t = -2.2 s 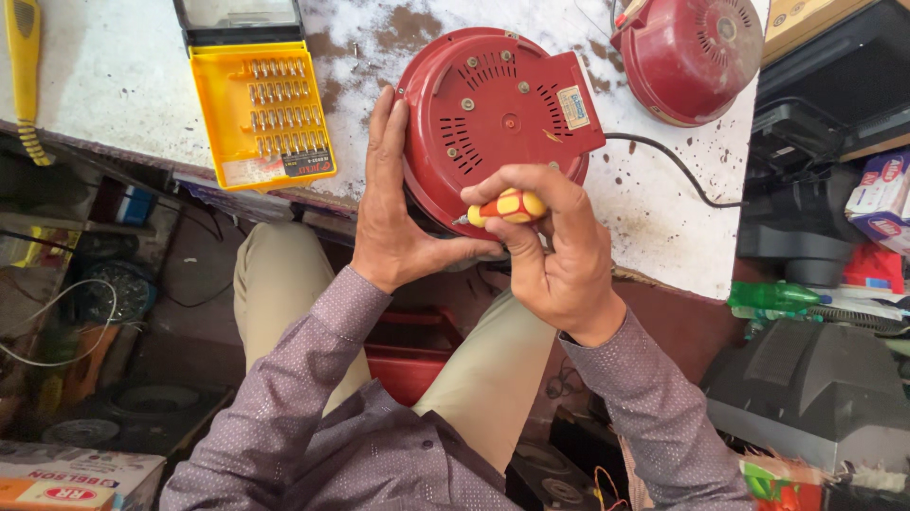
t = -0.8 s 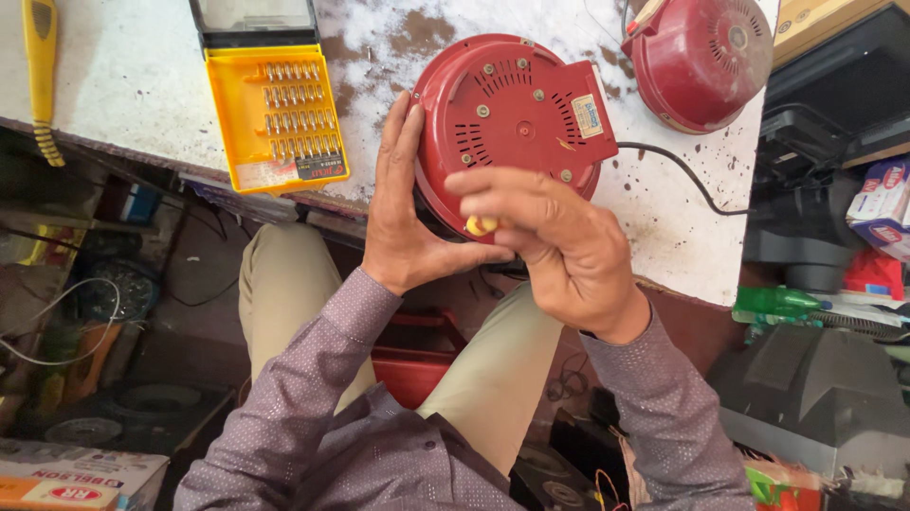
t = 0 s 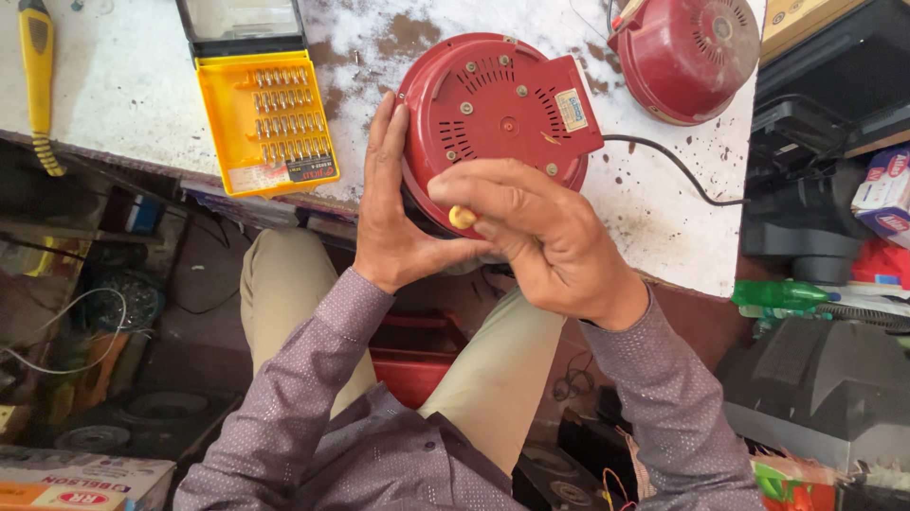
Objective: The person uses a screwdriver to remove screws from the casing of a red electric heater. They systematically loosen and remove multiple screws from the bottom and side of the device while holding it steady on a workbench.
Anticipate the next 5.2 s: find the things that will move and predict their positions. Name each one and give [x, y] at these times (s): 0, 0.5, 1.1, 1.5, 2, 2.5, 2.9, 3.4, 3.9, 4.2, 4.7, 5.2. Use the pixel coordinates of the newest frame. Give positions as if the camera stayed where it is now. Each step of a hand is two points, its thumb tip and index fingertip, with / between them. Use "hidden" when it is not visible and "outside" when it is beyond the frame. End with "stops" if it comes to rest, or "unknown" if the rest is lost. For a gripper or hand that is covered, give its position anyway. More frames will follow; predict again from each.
red electric heater with black cord: [495, 133] [492, 131] [481, 135] [483, 129] [514, 109] [530, 118] [521, 145] [509, 136] [517, 135] [528, 137] stops
stubby red and yellow screwdriver: [462, 217] [474, 210] [663, 170] [569, 203] [620, 166] [632, 169] [604, 201] [619, 243] [620, 204] [628, 166] [628, 178] [628, 178]
left hand: [496, 242]/[398, 105] [482, 235]/[395, 107] [476, 252]/[378, 97] [484, 231]/[390, 83] [548, 108]/[436, 12] [682, 49]/[559, 23] [655, 119]/[540, 55] [559, 196]/[566, 29] [581, 169]/[561, 64] [436, 243]/[385, 277] [374, 228]/[381, 224] [359, 221]/[373, 213]
right hand: [484, 226]/[454, 195] [453, 217]/[451, 168] [617, 185]/[649, 127] [536, 196]/[574, 142] [571, 143]/[601, 175] [613, 124]/[580, 168] [586, 156]/[560, 187] [631, 199]/[597, 211] [606, 200]/[620, 179] [639, 175]/[659, 160] [339, 192]/[356, 175] [333, 226]/[345, 196]

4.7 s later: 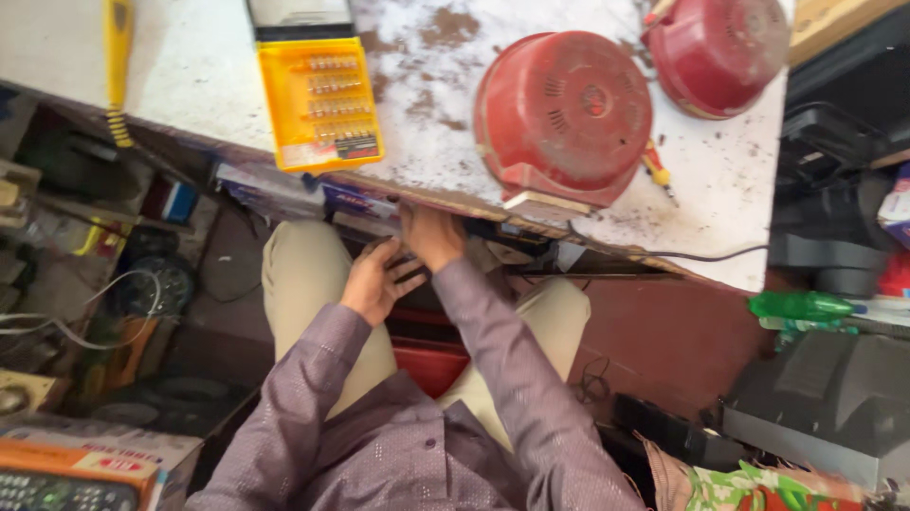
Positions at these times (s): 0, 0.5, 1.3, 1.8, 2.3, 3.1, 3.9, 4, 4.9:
thin yellow and black screwdriver: hidden hidden hidden hidden hidden [561, 256] [571, 242] [578, 242] [568, 238]
left hand: [406, 212]/[411, 210] [392, 204]/[404, 199] [399, 252]/[403, 211] [405, 256]/[402, 206] [404, 256]/[405, 210] [418, 245]/[424, 238] [598, 126]/[527, 14] [604, 135]/[533, 15] [588, 169]/[568, 10]
right hand: [375, 175]/[390, 161] [369, 207]/[380, 179] [403, 218]/[391, 206] [383, 216]/[382, 217] [392, 224]/[386, 213] [541, 270]/[546, 260] [566, 239]/[571, 219] [576, 234]/[578, 214] [568, 245]/[573, 226]

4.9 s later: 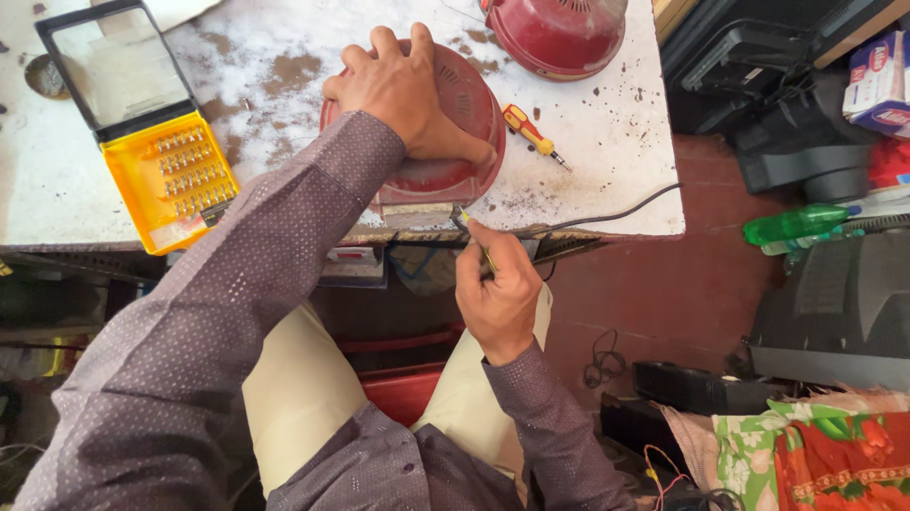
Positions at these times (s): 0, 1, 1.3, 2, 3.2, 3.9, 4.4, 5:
red electric heater with black cord: [419, 128] [417, 126] [418, 125] [416, 125] [418, 124] [373, 124] [349, 171] [362, 171]
thin yellow and black screwdriver: [475, 237] [466, 221] [466, 220] [464, 231] [507, 179] [480, 144] [479, 189] [466, 261]
left hand: [480, 164]/[411, 23] [476, 189]/[416, 28] [473, 175]/[418, 25] [475, 177]/[418, 30] [482, 166]/[409, 26] [394, 165]/[304, 72] [381, 195]/[281, 95] [380, 200]/[273, 92]
right hand: [478, 244]/[476, 224] [474, 245]/[471, 223] [469, 228]/[464, 212] [461, 225]/[465, 210] [509, 181]/[494, 185] [450, 147]/[473, 128] [440, 197]/[462, 163] [446, 247]/[438, 231]

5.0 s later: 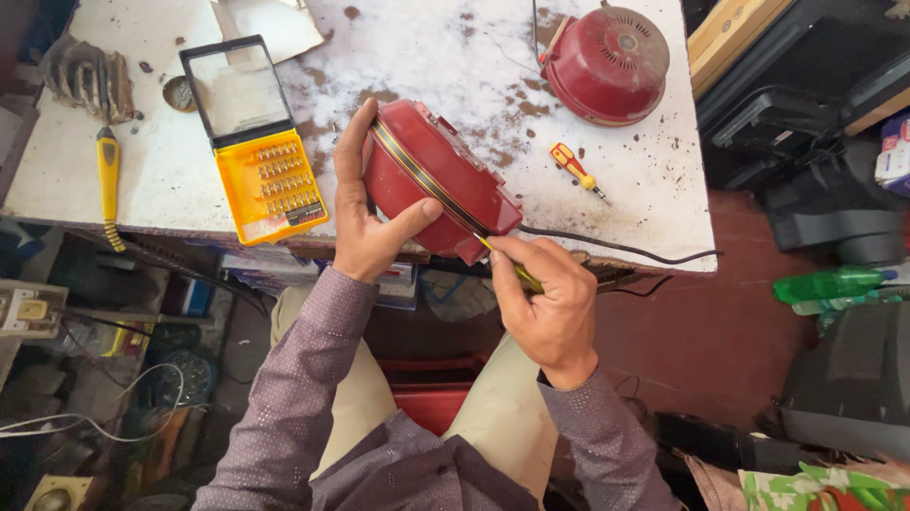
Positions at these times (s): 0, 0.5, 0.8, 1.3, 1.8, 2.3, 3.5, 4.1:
red electric heater with black cord: [438, 180] [434, 177] [439, 178] [451, 185] [461, 195] [464, 196] [462, 203] [462, 225]
thin yellow and black screwdriver: [515, 268] [491, 250] [488, 245] [505, 272] [530, 261] [513, 251] [502, 254] [560, 255]
left hand: [442, 210]/[366, 113] [450, 217]/[357, 108] [468, 220]/[361, 109] [482, 234]/[370, 128] [512, 245]/[396, 155] [517, 238]/[392, 160] [517, 245]/[412, 186] [523, 286]/[378, 257]
right hand: [498, 254]/[493, 240] [484, 248]/[487, 236] [489, 255]/[493, 241] [499, 263]/[505, 252] [517, 250]/[516, 235] [496, 239]/[495, 224] [492, 248]/[498, 235] [531, 254]/[556, 226]

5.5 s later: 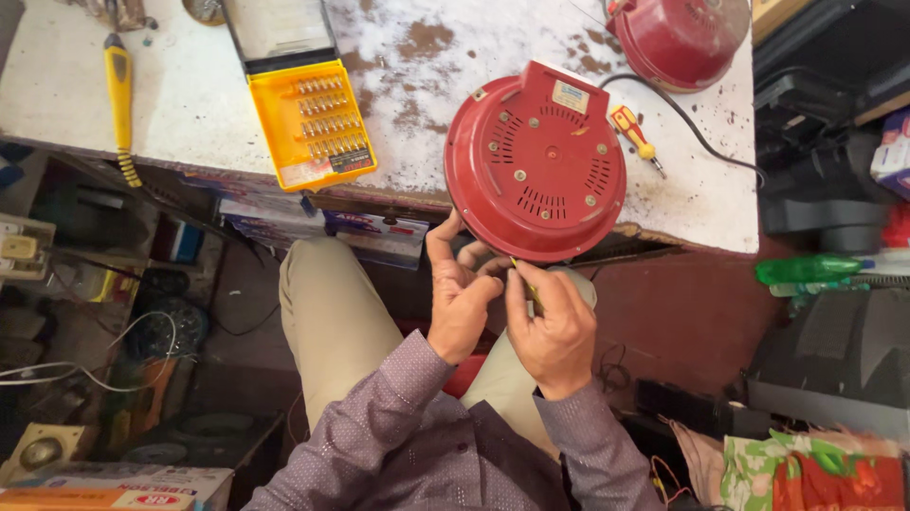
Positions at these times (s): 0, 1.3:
thin yellow and black screwdriver: [526, 284] [483, 254]
left hand: [496, 280]/[460, 208] [493, 147]/[463, 94]
right hand: [515, 274]/[522, 264] [480, 261]/[487, 275]

